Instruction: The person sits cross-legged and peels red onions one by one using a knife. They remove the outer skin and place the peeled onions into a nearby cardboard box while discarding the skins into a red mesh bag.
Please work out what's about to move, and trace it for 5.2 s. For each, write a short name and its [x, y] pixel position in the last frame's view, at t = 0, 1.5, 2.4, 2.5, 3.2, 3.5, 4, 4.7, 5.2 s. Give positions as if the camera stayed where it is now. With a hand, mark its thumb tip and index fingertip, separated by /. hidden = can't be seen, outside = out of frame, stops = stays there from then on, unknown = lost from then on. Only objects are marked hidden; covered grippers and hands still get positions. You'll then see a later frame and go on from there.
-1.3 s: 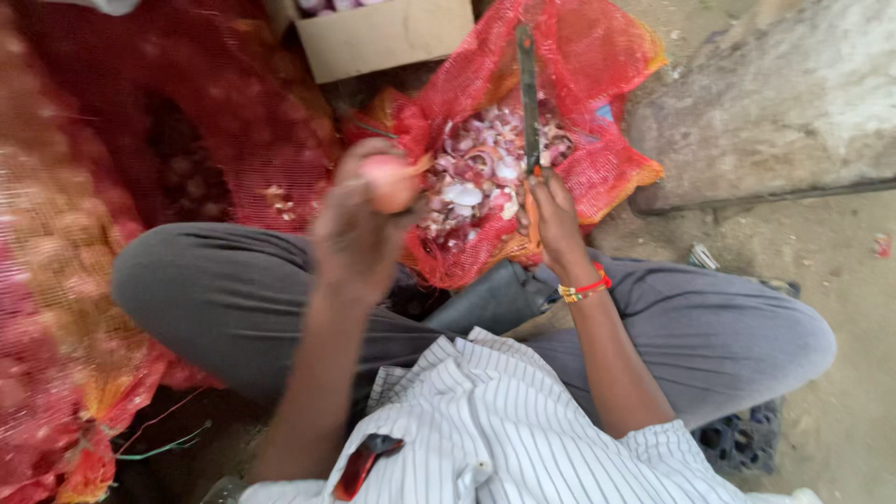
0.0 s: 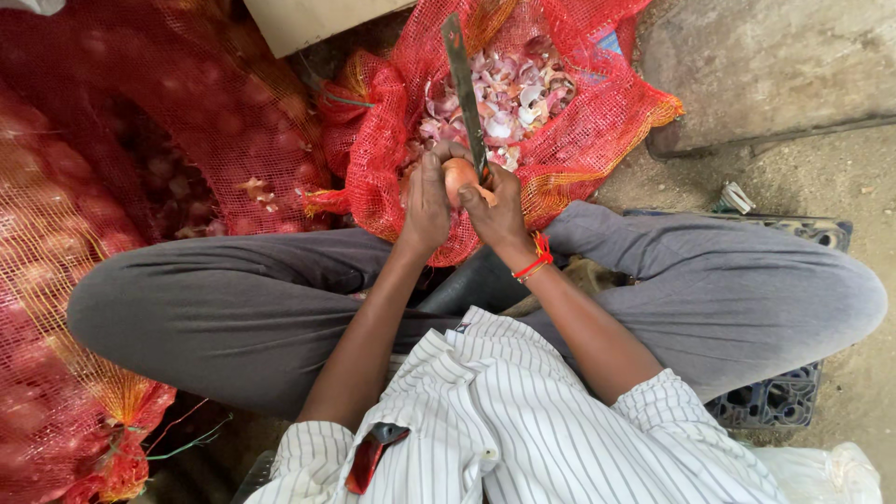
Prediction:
long knife with orange handle: [472, 123] [458, 117] [489, 100] [480, 107] [449, 129] [446, 135] [446, 128] [463, 105] [473, 92]
red onion: [459, 181] [454, 165] [448, 156] [445, 164] [455, 179] [455, 179] [454, 178] [456, 157] [450, 148]
left hand: [428, 154]/[467, 161] [461, 163]/[463, 144] [423, 144]/[449, 133] [420, 142]/[449, 140] [423, 161]/[460, 173] [428, 166]/[457, 166] [415, 142]/[467, 145] [425, 142]/[457, 125] [441, 147]/[435, 135]
right hand: [463, 194]/[465, 187] [477, 160]/[477, 198] [486, 148]/[512, 155] [476, 157]/[502, 159] [443, 193]/[464, 176] [455, 188]/[458, 193] [461, 179]/[463, 206] [476, 154]/[477, 196] [491, 150]/[514, 179]

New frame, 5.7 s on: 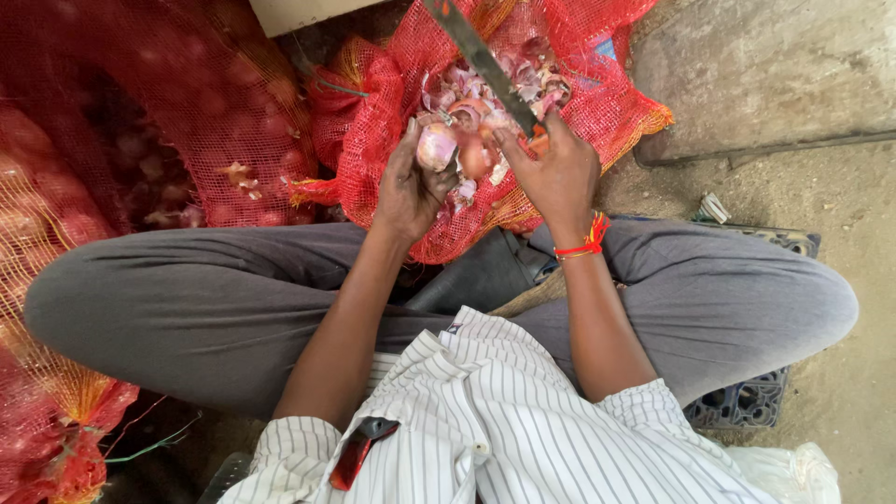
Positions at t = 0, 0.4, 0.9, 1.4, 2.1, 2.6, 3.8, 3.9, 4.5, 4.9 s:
long knife with orange handle: [503, 88] [458, 119] [436, 126] [471, 105] [408, 203] [458, 105] [410, 179] [432, 139] [451, 113] [436, 136]
red onion: [437, 147] [449, 150] [447, 150] [453, 146] [430, 135] [454, 147] [447, 149] [446, 156] [453, 158] [443, 166]
left hand: [408, 123]/[438, 129] [420, 132]/[450, 115] [425, 129]/[439, 116] [419, 128]/[447, 119] [405, 117]/[428, 118] [440, 138]/[448, 120] [431, 125]/[433, 133] [437, 133]/[435, 141] [434, 138]/[432, 148] [433, 137]/[436, 137]
right hand: [501, 134]/[535, 129] [461, 167]/[487, 158] [465, 161]/[466, 171] [469, 172]/[496, 140] [435, 211]/[467, 200] [465, 158]/[490, 127] [438, 192]/[472, 195] [452, 180]/[487, 177] [453, 172]/[488, 144] [452, 165]/[477, 163]

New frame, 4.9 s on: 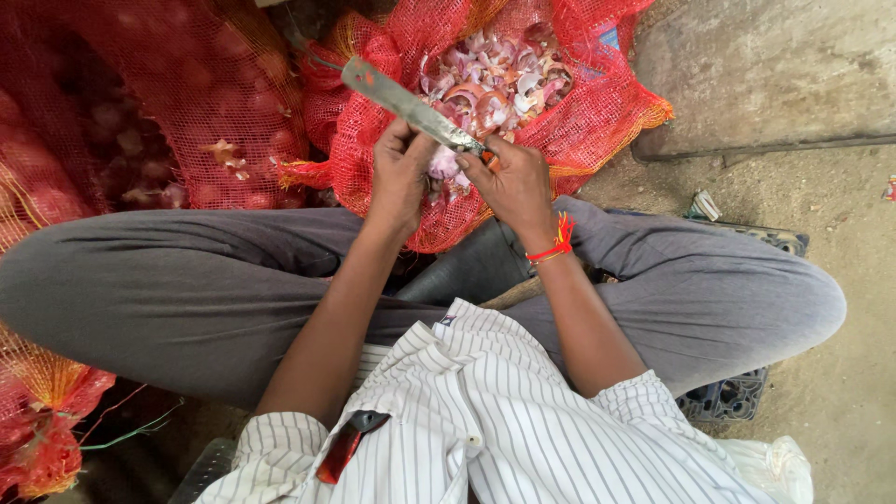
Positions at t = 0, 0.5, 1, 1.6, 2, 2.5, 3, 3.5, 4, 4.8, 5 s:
long knife with orange handle: [437, 126] [456, 137] [462, 115] [466, 120] [456, 104] [446, 133] [458, 121] [445, 112] [429, 160] [463, 116] [454, 109]
red onion: [444, 157] [434, 145] [460, 143] [440, 137] [456, 144] [440, 152] [439, 145] [447, 152] [452, 157] [440, 147] [456, 153]
left hand: [433, 127]/[437, 127] [419, 114]/[427, 119] [434, 128]/[455, 106] [417, 118]/[427, 115] [435, 130]/[457, 116] [424, 115]/[443, 115] [415, 112]/[441, 123] [425, 120]/[450, 128] [426, 117]/[450, 128] [417, 116]/[452, 116] [444, 123]/[467, 137]
right hand: [453, 156]/[478, 154] [461, 170]/[473, 163] [471, 158]/[490, 151] [472, 168]/[503, 161] [469, 153]/[497, 146] [486, 157]/[483, 160] [469, 170]/[508, 166] [460, 155]/[491, 157] [456, 182]/[469, 172] [472, 167]/[510, 168] [462, 169]/[500, 138]

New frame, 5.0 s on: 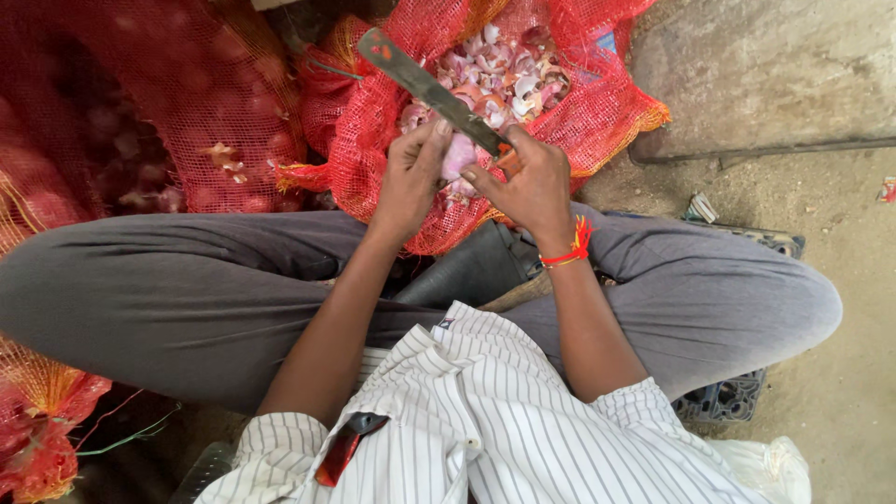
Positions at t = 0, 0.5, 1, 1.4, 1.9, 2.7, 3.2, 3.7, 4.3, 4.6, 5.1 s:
long knife with orange handle: [454, 112] [410, 191] [476, 106] [548, 69] [573, 71] [590, 65] [570, 88] [579, 84] [573, 82] [578, 89] [573, 76]
red onion: [455, 155] [432, 145] [432, 138] [413, 124] outside hidden hidden hidden hidden hidden hidden
left hand: [443, 126]/[466, 139] [417, 105]/[442, 120] [402, 112]/[446, 139] [389, 104]/[412, 134] outside outside/[31, 80] [195, 147]/[179, 113] [202, 176]/[147, 139] [182, 196]/[126, 161] [174, 203]/[135, 172] [77, 167]/[76, 179]
right hand: [461, 171]/[499, 141] [453, 197]/[477, 190] [477, 161]/[519, 158] [544, 119]/[535, 150] [568, 118]/[549, 149] [580, 96]/[560, 134] [558, 109]/[551, 146] [562, 112]/[554, 147] [559, 113]/[547, 149] [569, 100]/[551, 137] [571, 95]/[562, 126]

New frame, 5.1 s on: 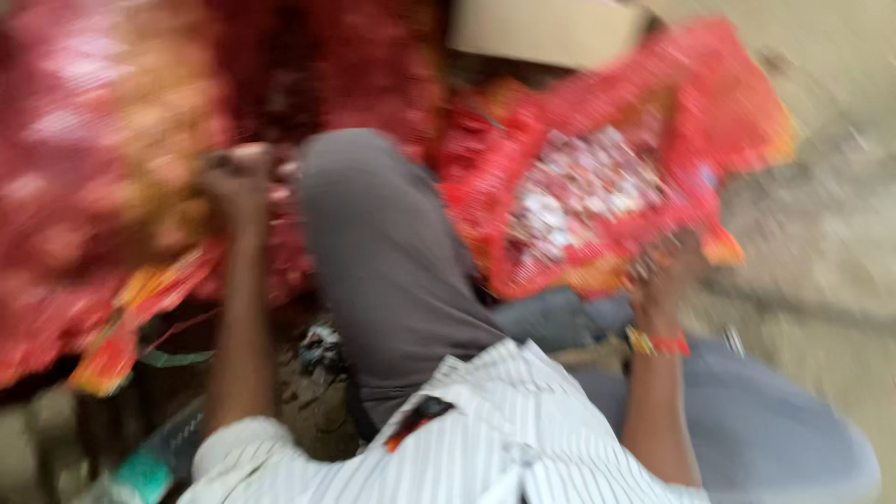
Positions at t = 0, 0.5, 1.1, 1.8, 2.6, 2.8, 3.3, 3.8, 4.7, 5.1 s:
long knife with orange handle: [695, 210] [692, 198] [650, 191] [630, 197] [615, 184] [631, 181] [674, 191] [634, 179] [614, 198] [596, 187]
red onion: [248, 155] [404, 189] [609, 232] [620, 241] [601, 228] [605, 223] [586, 235] [579, 215] [599, 234] [603, 226]
right hand: [690, 224]/[670, 246] [690, 216]/[665, 226] [622, 241]/[638, 231] [597, 252]/[613, 231] [600, 235]/[583, 264] [621, 230]/[601, 267] [654, 209]/[651, 231] [616, 223]/[631, 235] [596, 244]/[590, 230] [602, 235]/[588, 246]

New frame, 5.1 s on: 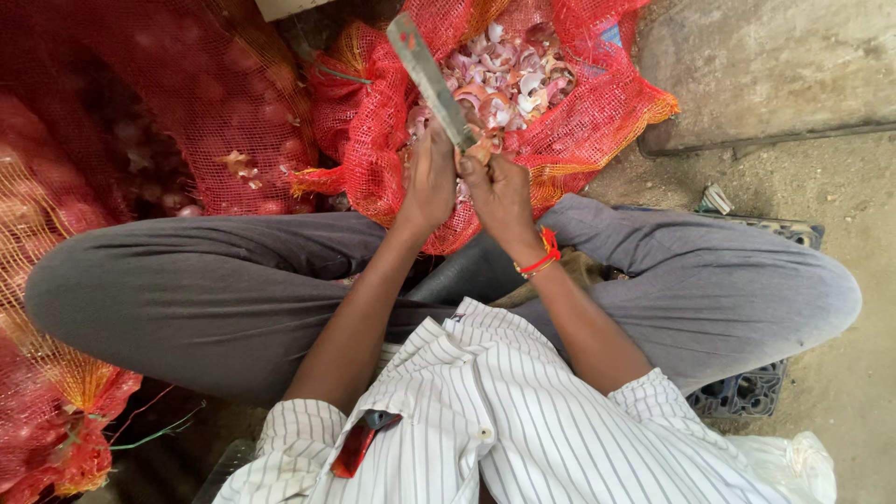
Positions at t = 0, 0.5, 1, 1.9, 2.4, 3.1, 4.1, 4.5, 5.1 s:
long knife with orange handle: [447, 108] [514, 80] [500, 76] [434, 134] [460, 104] [478, 104] [472, 109] [403, 201] [483, 101]
red onion: [462, 148] [464, 138] [455, 143] [447, 147] [457, 151] [446, 144] [454, 160] [423, 140] [423, 136]
left hand: [437, 125]/[466, 112] [476, 146]/[466, 113] [437, 122]/[449, 115] [431, 125]/[440, 120] [432, 133]/[452, 117] [422, 124]/[433, 119] [439, 135]/[460, 130] [402, 111]/[426, 114] [401, 119]/[429, 108]
right hand: [469, 157]/[470, 172] [510, 124]/[503, 157] [506, 123]/[526, 135] [469, 153]/[479, 163] [462, 157]/[484, 140] [474, 157]/[490, 147] [496, 142]/[499, 163] [448, 203]/[481, 202] [488, 166]/[513, 153]

